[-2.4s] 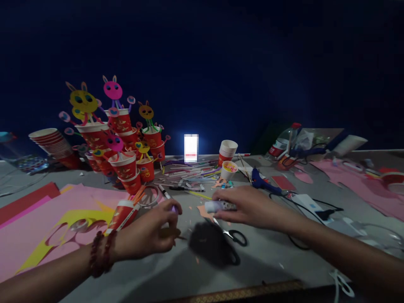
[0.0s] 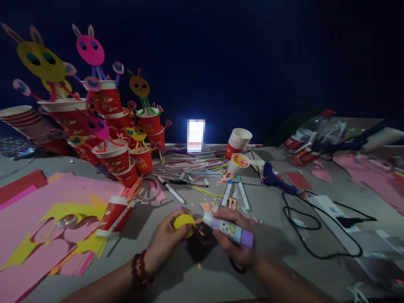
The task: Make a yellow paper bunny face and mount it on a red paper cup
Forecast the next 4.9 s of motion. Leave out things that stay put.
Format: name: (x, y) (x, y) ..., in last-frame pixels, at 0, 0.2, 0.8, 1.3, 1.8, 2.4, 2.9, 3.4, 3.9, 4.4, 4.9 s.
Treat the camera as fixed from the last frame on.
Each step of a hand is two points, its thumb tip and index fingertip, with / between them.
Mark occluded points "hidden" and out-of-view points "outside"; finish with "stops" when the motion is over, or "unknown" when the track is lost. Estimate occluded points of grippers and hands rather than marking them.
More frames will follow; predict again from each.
white and purple glue stick: (228, 229) (227, 226) (220, 231) (212, 237) (219, 223) (212, 213) (211, 215) stops
right hand: (214, 228)/(213, 218) (217, 226)/(219, 218) (211, 229)/(212, 222) (204, 237)/(201, 229) (209, 223)/(212, 216) (201, 223)/(204, 200) (201, 225)/(202, 202) (201, 223)/(202, 201) (200, 225)/(199, 203) (201, 226)/(198, 204) (202, 225)/(200, 201)

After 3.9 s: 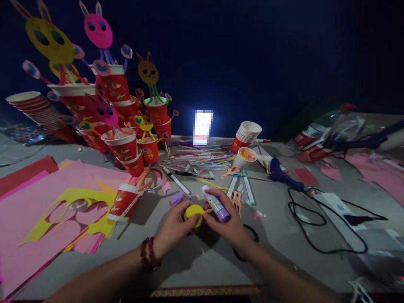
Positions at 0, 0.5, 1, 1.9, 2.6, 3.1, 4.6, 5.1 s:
white and purple glue stick: (215, 204) (216, 205) (216, 204) (224, 218) (227, 201) (230, 186) (218, 206) (220, 209)
yellow paper bunny face: (194, 215) (195, 215) (194, 215) (195, 209) (189, 205) (188, 204) (196, 213) (198, 215)
left hand: (203, 214)/(197, 215) (202, 215)/(199, 215) (202, 214)/(196, 215) (198, 207)/(197, 212) (192, 200)/(187, 201) (192, 200)/(187, 200) (194, 206)/(191, 207) (196, 206)/(190, 209)
right hand: (206, 214)/(206, 193) (207, 215)/(205, 194) (208, 214)/(208, 191) (217, 218)/(215, 213) (219, 204)/(219, 190) (228, 187)/(231, 174) (204, 209)/(209, 208) (207, 213)/(211, 210)

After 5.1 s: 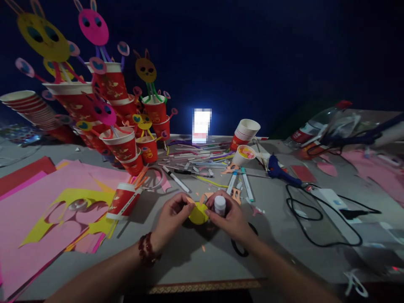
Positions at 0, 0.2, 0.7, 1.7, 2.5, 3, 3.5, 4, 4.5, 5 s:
white and purple glue stick: (220, 206) (220, 205) (222, 203) (223, 205) (213, 209) (209, 211) (209, 210) (211, 210) (211, 212) (215, 209)
yellow paper bunny face: (199, 213) (200, 214) (203, 214) (203, 213) (200, 209) (197, 204) (198, 202) (200, 202) (201, 204) (199, 208)
right hand: (207, 210)/(212, 207) (207, 209)/(212, 206) (209, 209)/(213, 206) (210, 209)/(214, 206) (215, 213)/(205, 197) (210, 216)/(207, 207) (212, 214)/(206, 207) (212, 214)/(208, 207) (213, 215)/(209, 208) (214, 211)/(211, 205)

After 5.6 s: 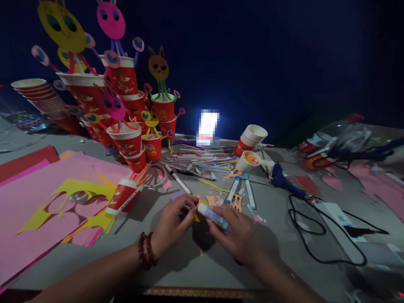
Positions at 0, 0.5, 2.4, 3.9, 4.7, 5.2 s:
white and purple glue stick: (213, 216) (210, 216) hidden (270, 194) stops
yellow paper bunny face: (201, 210) (201, 210) (207, 225) (207, 220) stops
left hand: (194, 208)/(195, 212) (196, 207)/(194, 211) (203, 214)/(198, 216) (202, 218)/(201, 219) stops

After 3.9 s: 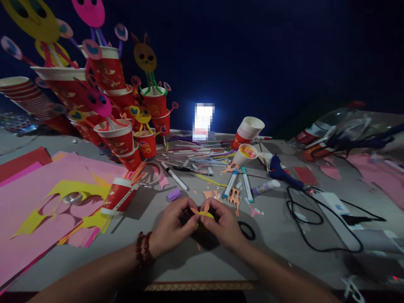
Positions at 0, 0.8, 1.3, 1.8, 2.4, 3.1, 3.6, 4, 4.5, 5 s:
yellow paper bunny face: (203, 215) (204, 216) (203, 215) (200, 218) (199, 217) (199, 212) (203, 221) (199, 238) (205, 213) (206, 214)
left hand: (197, 215)/(197, 215) (196, 215)/(196, 216) (196, 215)/(195, 216) (196, 214)/(195, 215) (196, 213)/(195, 216) (197, 207)/(193, 209) (200, 212)/(199, 209) (203, 225)/(201, 219) (192, 202)/(191, 209) (188, 195)/(184, 211)
right hand: (201, 216)/(205, 218) (201, 216)/(204, 217) (202, 216)/(204, 215) (203, 213)/(206, 214) (203, 212)/(205, 214) (206, 213)/(209, 217) (212, 211)/(208, 207) (206, 227)/(204, 222) (213, 214)/(215, 213) (212, 211)/(215, 208)

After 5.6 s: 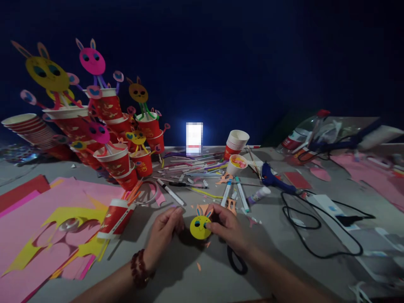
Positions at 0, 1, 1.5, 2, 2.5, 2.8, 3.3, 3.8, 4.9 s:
yellow paper bunny face: (201, 227) (194, 237) (191, 231) (190, 224) (190, 224) (189, 221) (186, 218) stops
black-handled scissors: (232, 247) (232, 247) (232, 247) (232, 247) (232, 247) (232, 247) (230, 245) (227, 270) (225, 263)
left hand: (182, 210)/(182, 225) (196, 231)/(190, 233) (197, 230)/(193, 232) (194, 226)/(192, 225) (197, 228)/(194, 225) (199, 229)/(197, 225) (196, 225)/(194, 225) stops
right hand: (205, 224)/(209, 221) (200, 230)/(203, 222) (200, 232)/(205, 228) (198, 230)/(202, 228) (198, 226)/(205, 228) (201, 219)/(204, 222) (240, 254)/(244, 250) (238, 278)/(234, 268) (229, 281)/(240, 276)

